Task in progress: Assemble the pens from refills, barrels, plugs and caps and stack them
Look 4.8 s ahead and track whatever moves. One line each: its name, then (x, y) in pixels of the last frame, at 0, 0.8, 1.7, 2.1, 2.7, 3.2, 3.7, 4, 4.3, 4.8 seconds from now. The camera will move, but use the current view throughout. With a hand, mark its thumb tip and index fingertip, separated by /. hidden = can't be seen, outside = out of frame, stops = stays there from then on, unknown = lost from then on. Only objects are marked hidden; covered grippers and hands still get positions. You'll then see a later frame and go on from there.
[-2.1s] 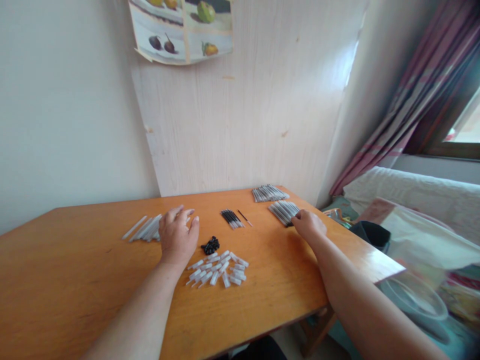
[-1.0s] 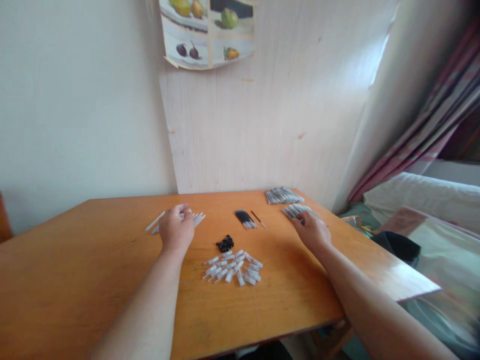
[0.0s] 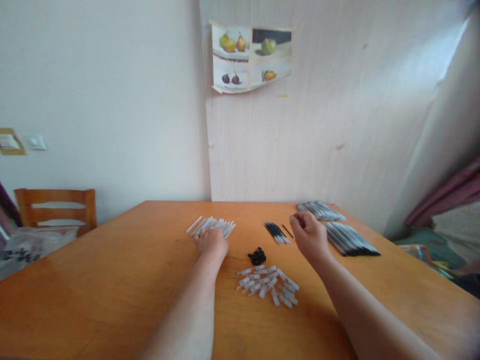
translucent pen barrel: hidden (263, 233) (237, 219) (239, 222) (244, 227) (242, 226) (240, 227) (244, 230) (247, 233) (249, 235)
black ink refill: (288, 232) (288, 232) (288, 232) (289, 233) (288, 225) (280, 219) (276, 227) (276, 229) (276, 232) (268, 233)
left hand: (221, 239)/(222, 240) (256, 235)/(255, 236) (243, 216)/(242, 219) (246, 219)/(243, 224) (251, 223)/(249, 228) (244, 229)/(247, 226) (243, 231)/(246, 228) (245, 233)/(250, 230) (246, 235)/(252, 233) (253, 237)/(259, 234)
right hand: (293, 218)/(294, 222) (280, 237)/(273, 224) (297, 232)/(294, 233) (297, 241)/(299, 243) (292, 235)/(296, 243) (300, 221)/(304, 225) (297, 226)/(298, 225) (295, 225)/(299, 229) (296, 224)/(302, 229) (288, 225)/(291, 232)

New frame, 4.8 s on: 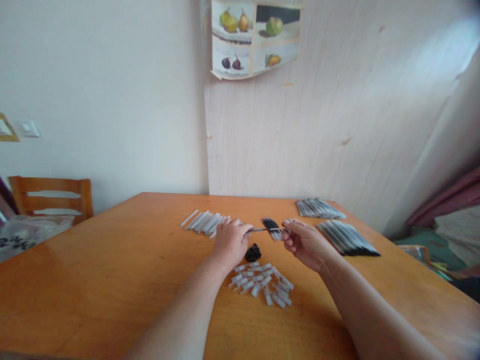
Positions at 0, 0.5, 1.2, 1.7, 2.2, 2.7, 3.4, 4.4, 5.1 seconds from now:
translucent pen barrel: (245, 231) (247, 230) (241, 219) (242, 218) (246, 222) (252, 233) (253, 235) (255, 235) (260, 235)
left hand: (248, 234)/(255, 230) (248, 232)/(252, 229) (245, 223)/(247, 220) (246, 224)/(247, 220) (252, 228)/(255, 222) (257, 236)/(263, 232) (258, 238)/(263, 236) stops
right hand: (286, 222)/(289, 230) (282, 233)/(285, 235) (271, 255)/(263, 251) (266, 256)/(262, 255) (273, 237)/(273, 237) (278, 225)/(278, 226) (275, 227)/(276, 229) (276, 230)/(276, 233) (276, 230)/(280, 236)

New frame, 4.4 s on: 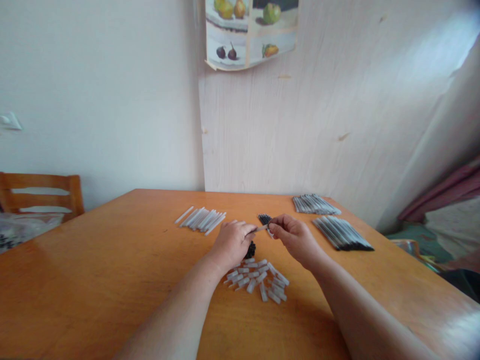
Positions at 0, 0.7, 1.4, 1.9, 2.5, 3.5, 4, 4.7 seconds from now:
translucent pen barrel: (251, 232) (256, 232) (254, 220) (255, 225) stops
small black pen plug: (267, 226) (271, 225) (248, 204) (242, 209) (242, 208) (236, 211) (239, 210) (242, 209)
left hand: (256, 235)/(259, 234) (257, 236)/(261, 236) (260, 224)/(262, 222) (244, 212)/(243, 208) (248, 215)/(245, 206) (236, 207)/(238, 211) (240, 209)/(239, 213) (240, 209)/(243, 209)
right hand: (272, 226)/(271, 230) (272, 226)/(276, 233) (257, 234)/(257, 233) (259, 236)/(260, 240) (260, 237)/(260, 245) (258, 239)/(260, 244) (261, 236)/(262, 239) (262, 231)/(265, 247)

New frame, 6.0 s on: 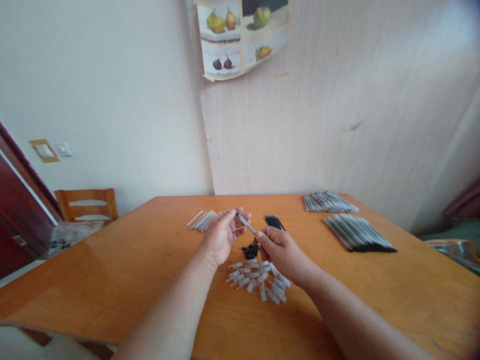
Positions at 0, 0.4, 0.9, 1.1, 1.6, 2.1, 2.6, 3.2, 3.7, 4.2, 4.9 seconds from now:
translucent pen barrel: (250, 228) (250, 228) (252, 228) (251, 229) (250, 230) (250, 230) (249, 230) (250, 223) (242, 220) stops
small black pen plug: (237, 213) hidden hidden hidden hidden hidden hidden (237, 210) (227, 206) stops
translucent pen cap: hidden hidden hidden hidden hidden hidden hidden hidden hidden (274, 261) (272, 250)
left hand: (235, 212)/(240, 213) (238, 214)/(239, 215) (238, 213)/(234, 217) (238, 214)/(236, 215) (236, 213)/(237, 213) (237, 213)/(236, 213) (237, 213)/(237, 213) (254, 224)/(257, 227) (245, 217)/(245, 219) stops
right hand: (257, 233)/(262, 251) (257, 233)/(262, 252) (254, 238)/(258, 237) (256, 237)/(259, 243) (255, 236)/(254, 250) (253, 238)/(258, 248) (255, 238)/(258, 249) (258, 233)/(260, 244) (276, 261)/(277, 259) (279, 263)/(279, 261) (274, 251)/(278, 255)

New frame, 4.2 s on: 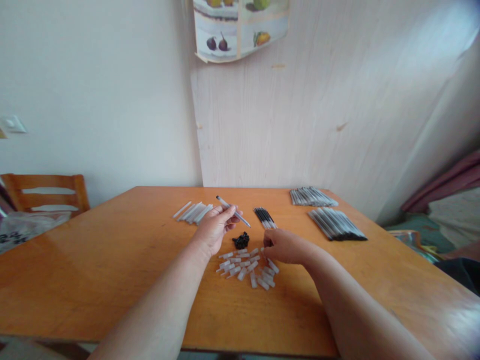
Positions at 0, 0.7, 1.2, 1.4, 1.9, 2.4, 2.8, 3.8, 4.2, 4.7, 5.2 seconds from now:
translucent pen cap: (263, 251) (262, 240) (255, 229) (255, 229) (255, 231) (262, 222) (261, 218) (252, 222) stops
right hand: (268, 252)/(267, 250) (263, 242)/(267, 245) (256, 234)/(255, 234) (256, 233)/(255, 233) (256, 237)/(256, 235) (262, 222)/(261, 220) (263, 220)/(266, 222) (256, 226)/(258, 227) (256, 223)/(261, 227) stops

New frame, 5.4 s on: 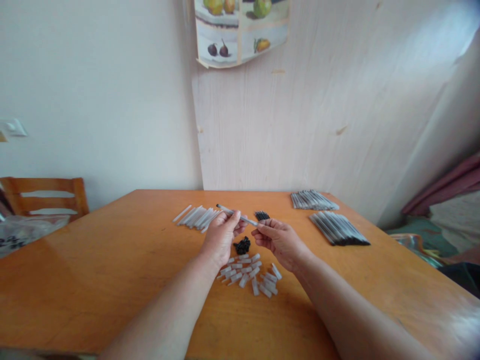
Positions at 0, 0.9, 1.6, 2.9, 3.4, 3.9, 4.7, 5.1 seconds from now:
translucent pen barrel: (236, 216) (259, 220) (257, 218) (317, 225) (315, 227) (314, 224) (316, 225) (318, 226)
translucent pen cap: (253, 223) hidden (248, 204) (307, 215) (309, 218) stops
left hand: (241, 212)/(239, 216) (254, 223)/(254, 216) (247, 225)/(249, 210) (234, 218)/(235, 213) stops
right hand: (257, 225)/(260, 228) (264, 220)/(266, 228) (262, 228)/(267, 234) (324, 235)/(327, 239) (327, 238)/(329, 239) (320, 232)/(320, 236) (330, 233)/(326, 235) (340, 240)/(340, 244)

